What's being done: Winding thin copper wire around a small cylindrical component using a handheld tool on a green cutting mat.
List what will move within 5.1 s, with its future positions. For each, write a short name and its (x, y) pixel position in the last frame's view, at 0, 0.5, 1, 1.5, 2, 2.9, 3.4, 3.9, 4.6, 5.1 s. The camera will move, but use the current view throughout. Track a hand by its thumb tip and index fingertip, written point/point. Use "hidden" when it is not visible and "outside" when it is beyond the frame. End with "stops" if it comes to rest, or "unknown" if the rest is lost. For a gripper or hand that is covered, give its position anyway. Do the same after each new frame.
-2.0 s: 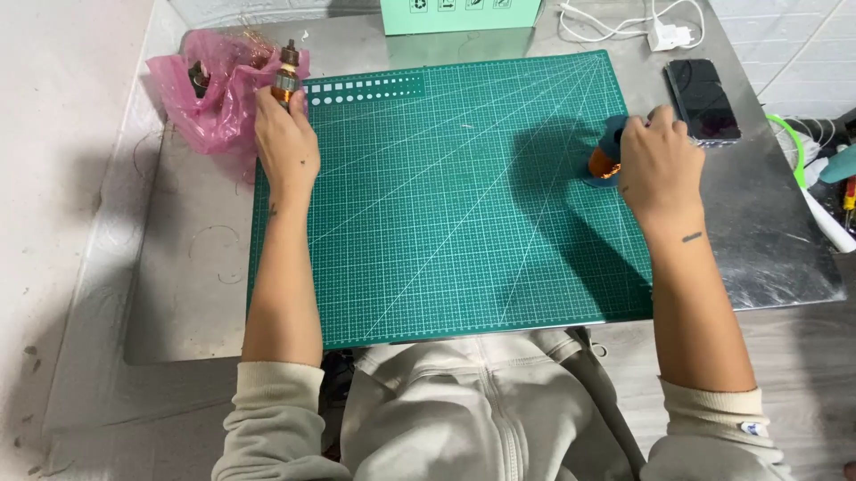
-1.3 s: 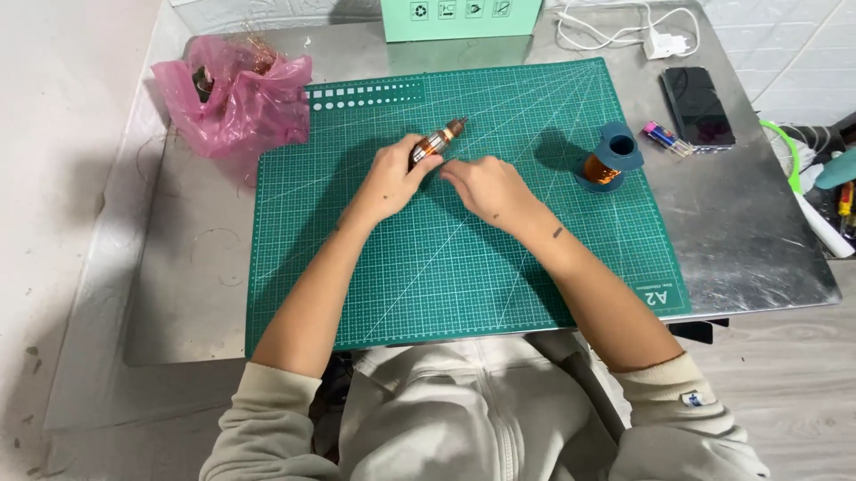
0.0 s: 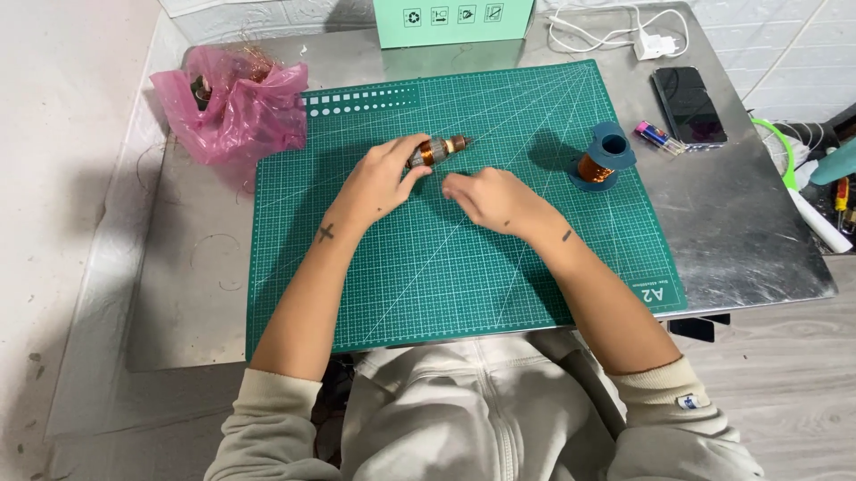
small metal motor armature with copper windings: (431, 152) (468, 194) (437, 176) (445, 158) (437, 184) (436, 159) (414, 137) (404, 126) (245, 85) (167, 95)
blue spool of copper wire: (603, 156) (603, 156) (603, 156) (603, 156) (603, 156) (603, 156) (603, 156) (499, 168) (503, 184) (573, 163)
left hand: (426, 170)/(428, 139) (467, 212)/(472, 176) (430, 194)/(435, 166) (445, 174)/(449, 145) (430, 201)/(435, 175) (439, 176)/(445, 147) (420, 152)/(416, 127) (412, 140)/(402, 117) (263, 92)/(238, 78) (190, 94)/(147, 94)
right hand: (456, 192)/(451, 199) (493, 163)/(487, 169) (460, 183)/(456, 193) (467, 173)/(462, 181) (459, 174)/(457, 179) (457, 175)/(451, 172) (447, 184)/(438, 173) (479, 164)/(503, 185) (473, 195)/(504, 195) (544, 156)/(587, 153)

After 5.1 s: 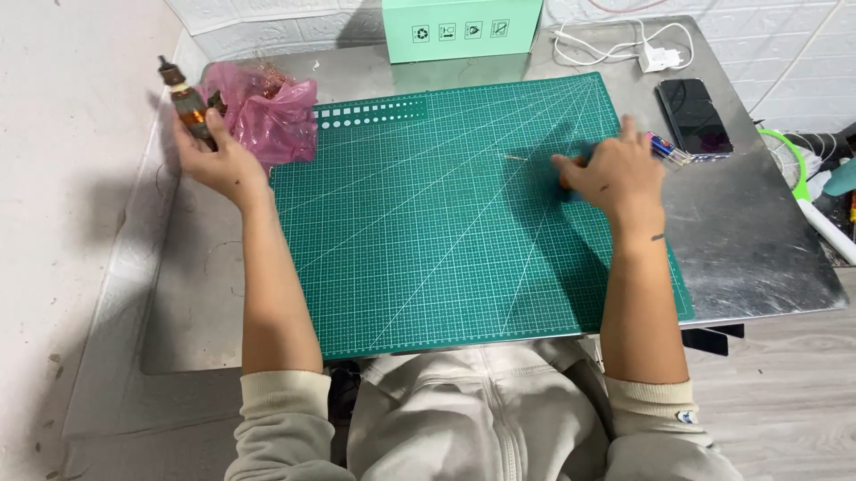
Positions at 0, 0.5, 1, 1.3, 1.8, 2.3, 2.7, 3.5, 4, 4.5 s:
small metal motor armature with copper windings: (190, 110) (307, 98) (451, 151) (434, 153) (486, 196) (453, 160) (476, 197) (463, 198) (452, 162) (465, 204)
left hand: (211, 108)/(171, 109) (320, 109)/(293, 83) (455, 169)/(448, 136) (435, 165)/(431, 138) (482, 209)/(492, 173) (453, 176)/(456, 147) (470, 208)/(484, 182) (456, 209)/(471, 185) (452, 179)/(457, 149) (455, 216)/(471, 191)
right hand: (550, 167)/(592, 165) (546, 131)/(575, 126) (463, 181)/(452, 150) (463, 188)/(452, 184) (512, 154)/(501, 155) (472, 192)/(473, 204) (497, 165)/(485, 167) (486, 174)/(474, 183) (472, 189)/(468, 203) (485, 175)/(475, 186)

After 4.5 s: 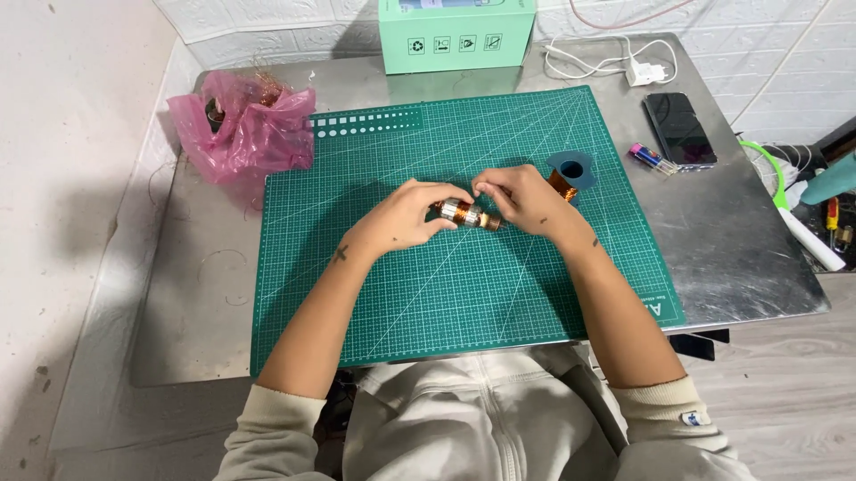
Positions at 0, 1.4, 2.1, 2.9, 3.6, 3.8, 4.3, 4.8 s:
small metal motor armature with copper windings: (461, 212) (439, 216) (428, 166) (314, 112) (177, 115) (146, 118) (299, 103) (441, 166)
blue spool of copper wire: (567, 180) (567, 180) (567, 180) (491, 189) (493, 196) (543, 194) (553, 183) (568, 165)
left hand: (451, 225)/(467, 200) (436, 234)/(455, 207) (431, 182)/(432, 151) (326, 124)/(310, 100) (195, 114)/(154, 110) (163, 126)/(129, 116) (309, 106)/(292, 79) (441, 183)/(441, 152)
right hand: (480, 184)/(470, 195) (464, 205)/(455, 210) (456, 209)/(453, 171) (474, 184)/(502, 196) (465, 205)/(498, 206) (512, 173)/(557, 199) (528, 154)/(562, 133) (462, 186)/(453, 175)

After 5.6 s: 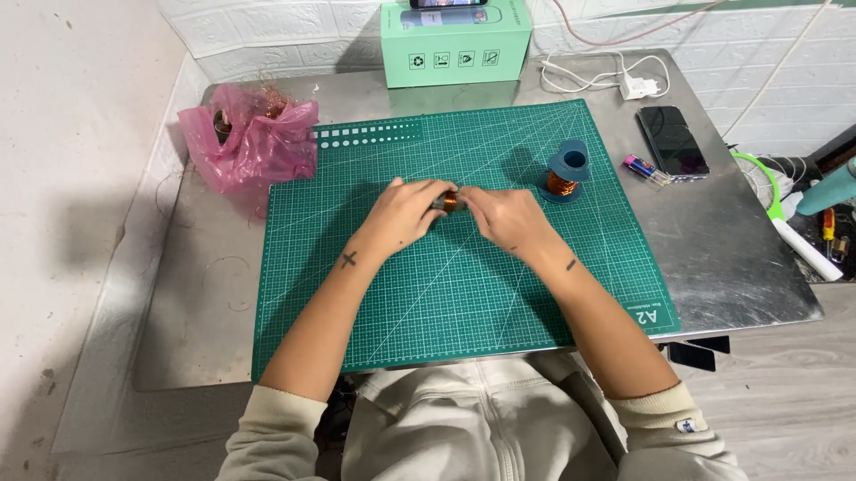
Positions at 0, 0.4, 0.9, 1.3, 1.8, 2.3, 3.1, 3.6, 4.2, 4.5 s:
small metal motor armature with copper windings: (449, 200) (468, 211) (443, 197) (461, 212) (440, 191) (456, 217) (448, 216) (446, 216) (438, 207) (439, 220)
left hand: (443, 212)/(454, 189) (462, 226)/(477, 195) (439, 210)/(451, 182) (458, 228)/(468, 199) (436, 204)/(441, 181) (456, 232)/(469, 197) (440, 229)/(449, 213) (447, 233)/(461, 202) (434, 221)/(439, 199) (438, 232)/(446, 208)
right hand: (470, 201)/(461, 196) (489, 189)/(477, 191) (470, 209)/(459, 213) (480, 212)/(465, 209) (459, 216)/(450, 217) (481, 194)/(471, 197) (465, 204)/(461, 208) (476, 217)/(466, 210) (456, 204)/(454, 208) (455, 204)/(453, 207)

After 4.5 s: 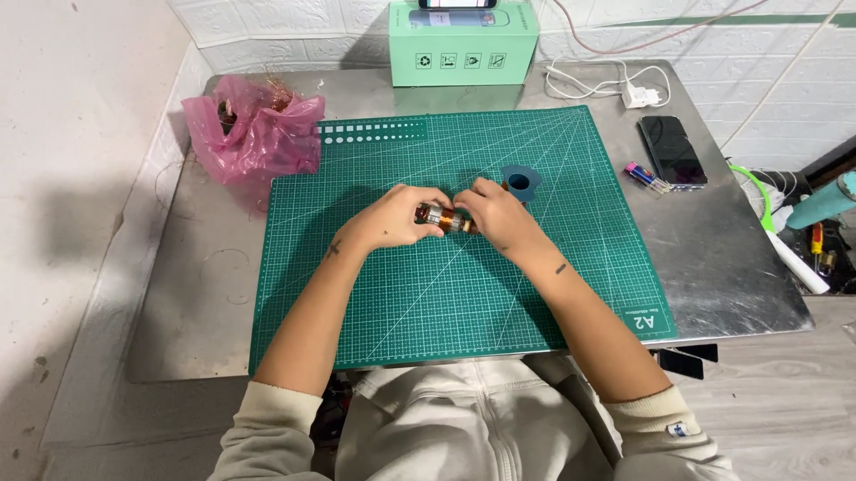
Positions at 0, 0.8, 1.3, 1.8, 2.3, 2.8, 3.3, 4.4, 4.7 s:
small metal motor armature with copper windings: (445, 219) (437, 174) (414, 153) (301, 112) (189, 115) (223, 101) (415, 149) (443, 195) (463, 226)
blue spool of copper wire: (518, 190) (518, 190) (510, 205) (510, 210) (565, 201) (588, 183) stops
left hand: (444, 232)/(452, 207) (441, 182)/(444, 157) (420, 164)/(418, 145) (313, 123)/(296, 105) (205, 115)/(172, 110) (238, 102)/(208, 91) (420, 166)/(415, 137) (443, 206)/(447, 183) (460, 241)/(466, 207)
right hand: (461, 205)/(458, 207) (475, 186)/(466, 168) (491, 187)/(516, 203) (481, 218)/(512, 217) (535, 171)/(565, 197) (577, 147)/(594, 179) (475, 186)/(479, 140) (460, 209)/(452, 205) (478, 200)/(470, 202)

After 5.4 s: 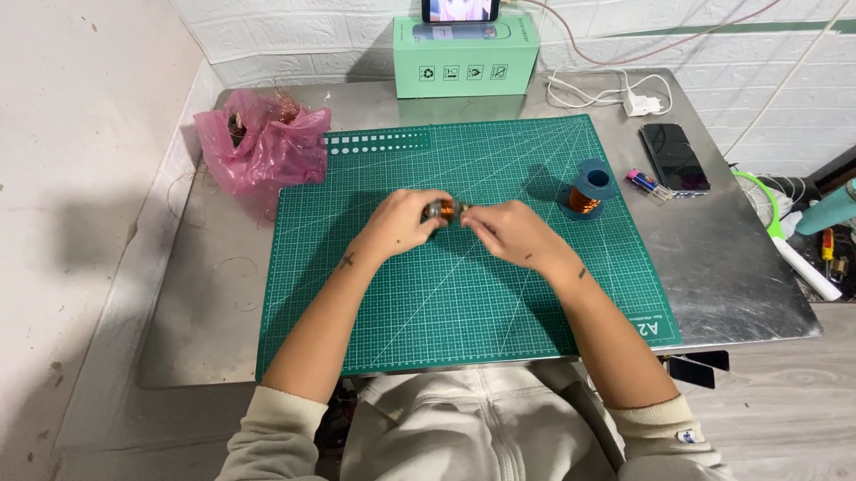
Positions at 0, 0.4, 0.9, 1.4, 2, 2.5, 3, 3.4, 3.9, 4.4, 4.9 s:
small metal motor armature with copper windings: (447, 210) (454, 204) (456, 233) (444, 199) (453, 216) (439, 181) (441, 200) (453, 227) (447, 212) (442, 198) (445, 218)
left hand: (442, 225)/(452, 204) (458, 217)/(464, 179) (455, 249)/(463, 225) (446, 213)/(450, 187) (459, 233)/(462, 201) (446, 194)/(442, 169) (445, 212)/(447, 187) (454, 243)/(457, 222) (456, 225)/(465, 196) (448, 209)/(443, 193) (446, 230)/(441, 224)
right hand: (471, 223)/(465, 229) (477, 220)/(471, 229) (482, 210)/(472, 213) (462, 225)/(462, 234) (479, 221)/(477, 229) (463, 211)/(458, 217) (464, 215)/(459, 217) (468, 211)/(466, 213) (469, 216)/(463, 218) (461, 218)/(463, 219) (460, 221)/(461, 226)

